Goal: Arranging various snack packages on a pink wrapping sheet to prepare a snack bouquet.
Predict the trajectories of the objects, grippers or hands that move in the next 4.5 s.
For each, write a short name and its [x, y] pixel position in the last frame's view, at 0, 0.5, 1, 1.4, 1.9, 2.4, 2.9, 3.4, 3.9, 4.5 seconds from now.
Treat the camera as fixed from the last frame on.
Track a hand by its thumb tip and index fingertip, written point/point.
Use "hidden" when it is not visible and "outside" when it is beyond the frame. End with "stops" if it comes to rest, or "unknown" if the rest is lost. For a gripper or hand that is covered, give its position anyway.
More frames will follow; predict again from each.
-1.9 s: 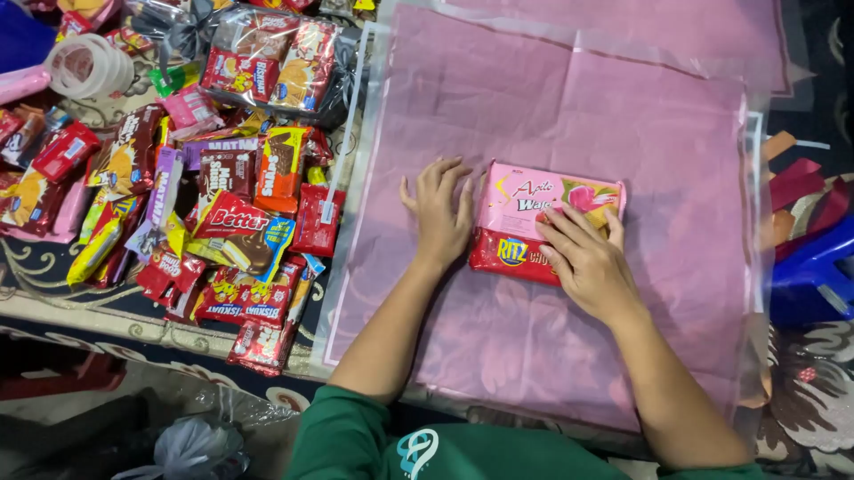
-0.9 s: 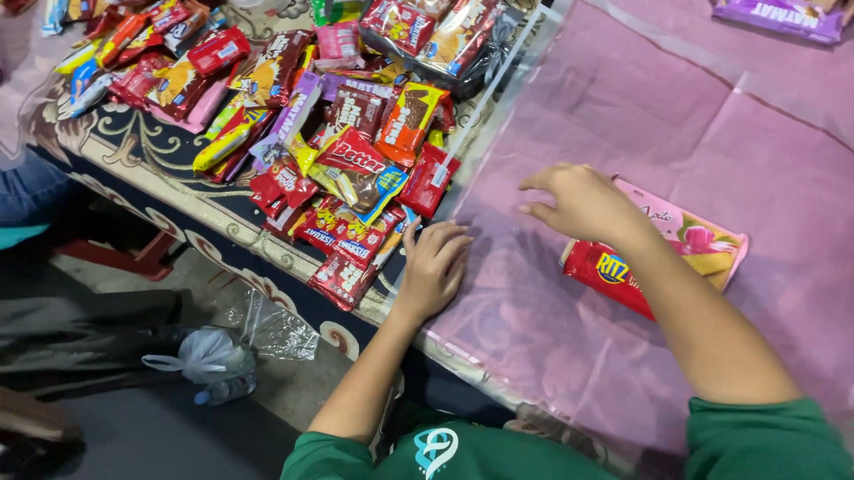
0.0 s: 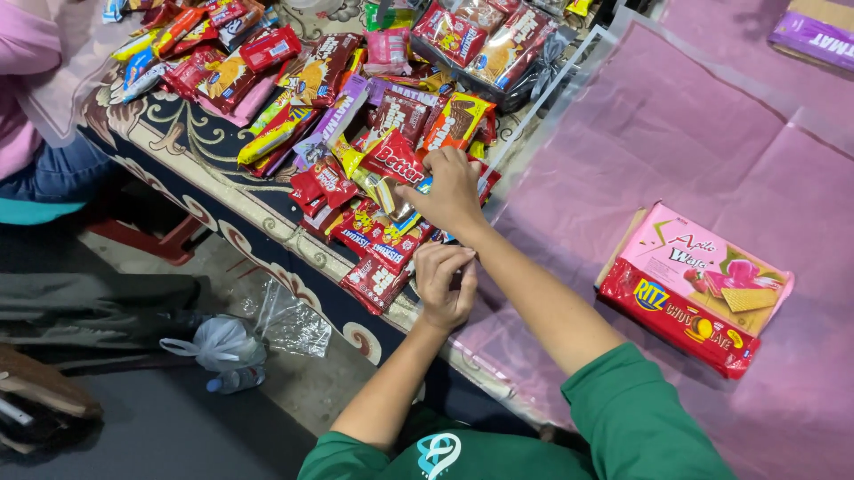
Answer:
Better biscuit packet: [396, 171] [399, 193] stops
orange Snaps packet: [456, 127] [453, 130] [451, 124] [461, 158] [505, 241] [482, 255] [479, 272] stops
dark red Marie Susu biscuit packet: [322, 71] [322, 71] [322, 71] [322, 71] [322, 71] [322, 71] [322, 71] [332, 42] [324, 48] [319, 55]
left hand: [474, 263]/[474, 254] [472, 260]/[474, 254] [473, 259]/[475, 252] [467, 250]/[466, 240] [484, 222]/[467, 199] [425, 169]/[424, 164] [344, 61]/[345, 65] [329, 92]/[341, 67] [330, 87]/[334, 86] [315, 14]/[311, 18]
right hand: [402, 192]/[424, 169] [462, 138]/[485, 127] [452, 134]/[492, 96] [468, 148]/[464, 122] [484, 232]/[463, 203] [477, 249]/[458, 192] [479, 261]/[457, 223] stops

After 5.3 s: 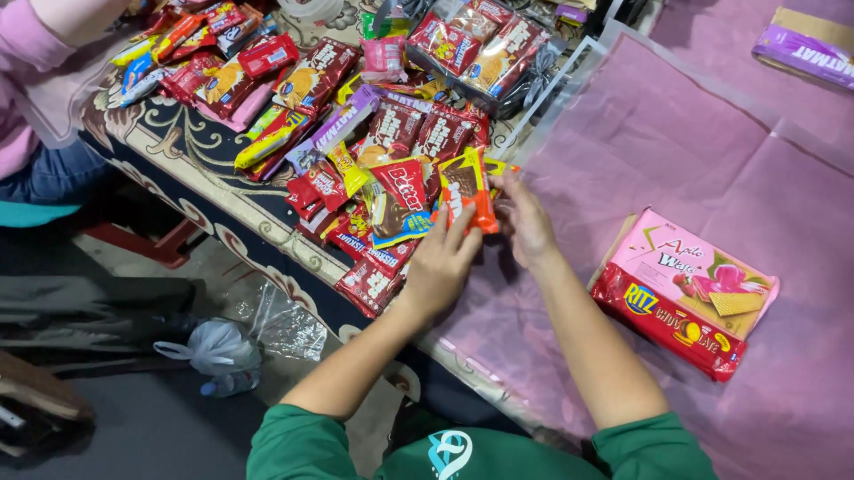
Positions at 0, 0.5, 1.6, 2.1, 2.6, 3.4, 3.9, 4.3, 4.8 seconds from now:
Better biscuit packet: [398, 201] [398, 201] [398, 201] [398, 201] [398, 201] [400, 194] [432, 180] [448, 190] [460, 198]
orange Snaps packet: [466, 191] [450, 141] [429, 130] stops
orange Snaps packet: [496, 176] [429, 160] [409, 139] stops
small red snack packet: [464, 199] [464, 199] [456, 213] [450, 205] [443, 214] [409, 184] stops
left hand: [474, 237]/[476, 231] [409, 290]/[406, 285] [398, 285]/[349, 263] [400, 290]/[349, 264] [400, 295]/[350, 269] [341, 263]/[319, 251] [351, 253]/[347, 250] [342, 226]/[312, 197] [354, 199]/[340, 163]
right hand: [509, 175]/[488, 180] [453, 140]/[476, 106] [464, 237]/[456, 207] [486, 212]/[482, 202] [448, 227]/[457, 192] [374, 251]/[357, 225] [435, 209]/[412, 208] [449, 223]/[436, 228] [454, 226]/[442, 233]

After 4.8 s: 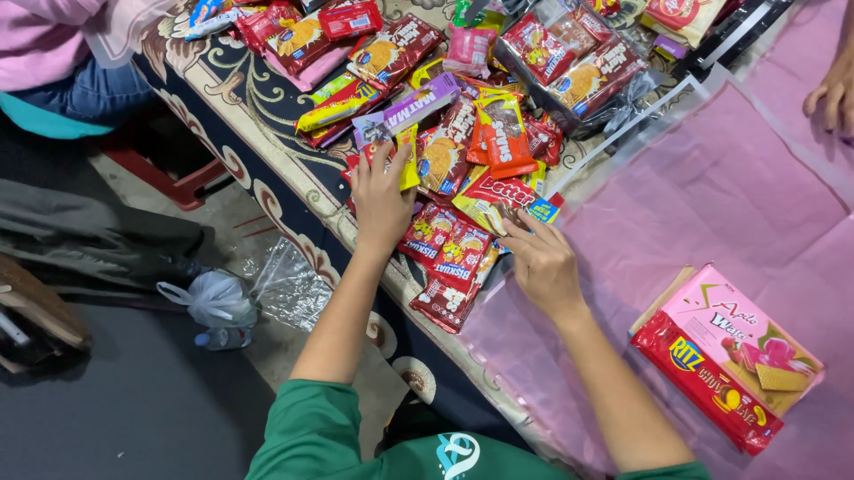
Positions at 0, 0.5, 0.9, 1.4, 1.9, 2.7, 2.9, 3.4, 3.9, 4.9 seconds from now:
dark red Marie Susu biscuit packet: [395, 52] [395, 52] [395, 52] [409, 44] [392, 26] [473, 224] stops
red Choco Stix packet: hidden hidden hidden hidden hidden [466, 147] [520, 208] [678, 288] [783, 315] [747, 320]
slim yellow snack bar: [407, 157] [401, 183] [434, 229] stops
left hand: [412, 187]/[410, 148] [407, 184]/[397, 150] [346, 47]/[344, 55] [363, 47]/[360, 52] [357, 18]/[360, 21] [428, 169]/[430, 163] [443, 183]/[447, 179] [602, 238]/[592, 240] [691, 274]/[682, 275] [681, 295]/[696, 285]
right hand: [517, 239]/[501, 243] [520, 240]/[503, 244] [522, 240]/[507, 240] [521, 242]/[507, 239] [524, 246]/[508, 242] [518, 263]/[510, 244] [558, 240]/[565, 214] [672, 276]/[712, 242] [773, 305]/[839, 290] [722, 305]/[761, 282]

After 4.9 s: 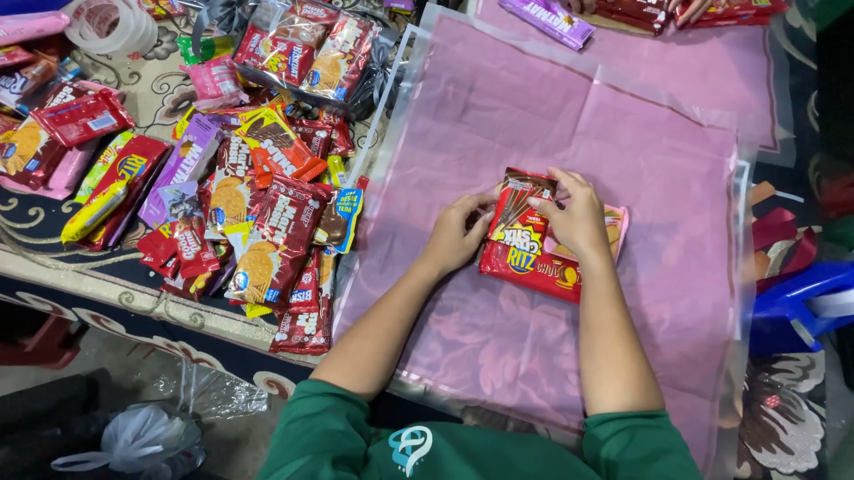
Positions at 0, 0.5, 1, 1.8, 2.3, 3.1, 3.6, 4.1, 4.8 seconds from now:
dark red Marie Susu biscuit packet: [278, 241] [278, 241] [281, 236] [494, 234] [525, 219] [521, 223] [510, 183] [490, 237] [523, 222]
red Choco Stix packet: [523, 213] [502, 224] [520, 247] [520, 247] [520, 247] [520, 247] [520, 247] [520, 247] hidden
left hand: [491, 214]/[497, 200] [429, 203]/[428, 186] [298, 271]/[236, 228] [484, 250]/[469, 211] [504, 241]/[497, 220] [502, 245]/[494, 217] [441, 191]/[430, 171] [487, 209]/[470, 170] [501, 237]/[490, 211]
right hand: [532, 204]/[549, 171] [492, 218]/[493, 191] [408, 299]/[398, 280] [512, 204]/[530, 160] [543, 188]/[565, 161] [543, 189]/[557, 171] [548, 199]/[583, 148] [500, 221]/[511, 184] [545, 203]/[564, 178]

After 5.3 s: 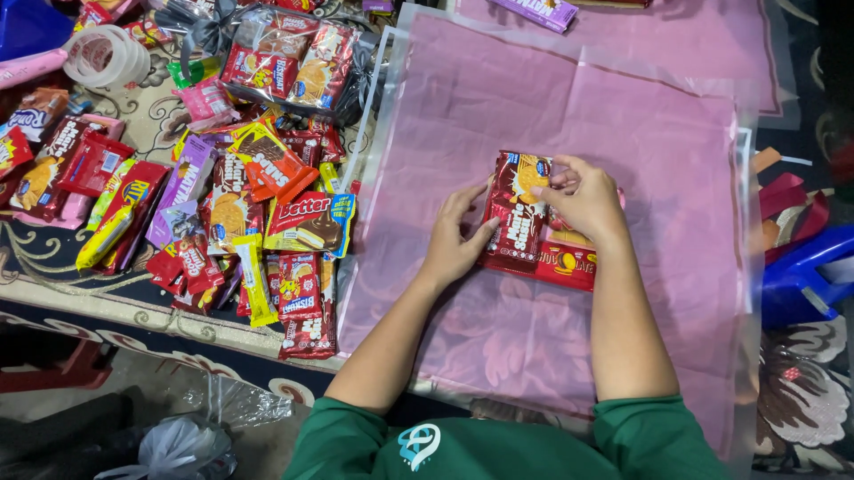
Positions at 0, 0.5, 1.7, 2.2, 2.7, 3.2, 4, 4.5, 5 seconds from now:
Better biscuit packet: [310, 221] [310, 221] [310, 221] [310, 221] [310, 221] [310, 221] [310, 221] [315, 221] [330, 222]
dark red Marie Susu biscuit packet: [516, 211] [517, 211] [515, 211] [514, 212] [512, 213] [503, 219] [467, 248] stops
left hand: [498, 221]/[489, 184] [492, 217]/[496, 183] [488, 215]/[495, 185] [480, 212]/[487, 184] [492, 220]/[491, 193] [435, 248]/[430, 223] [333, 323]/[304, 303] [314, 309]/[294, 288] [283, 303]/[258, 293]
right hand: [539, 193]/[555, 162] [530, 196]/[544, 151] [532, 233]/[529, 180] [513, 236]/[509, 188] [515, 235]/[509, 190] [518, 238]/[513, 191] [357, 283]/[343, 229] [335, 254]/[338, 219] [356, 238]/[375, 207]

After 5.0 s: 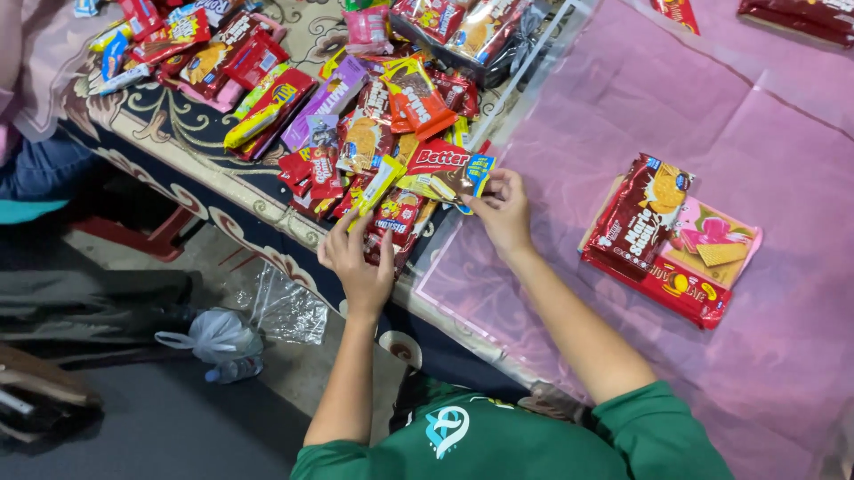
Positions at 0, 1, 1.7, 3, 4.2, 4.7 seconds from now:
Better biscuit packet: [447, 173] [631, 191] [719, 245] [717, 239] [723, 229] [721, 228]
dark red Marie Susu biscuit packet: [640, 216] [640, 216] [701, 219] [718, 215] [718, 212] [725, 211]
left hand: [391, 232]/[373, 216] [455, 212]/[435, 185] [658, 231]/[661, 184] stops
right hand: [466, 195]/[492, 172] [664, 199]/[690, 166] [744, 252]/[796, 231] [735, 249]/[788, 231] [675, 260]/[710, 177] [681, 257]/[715, 173]

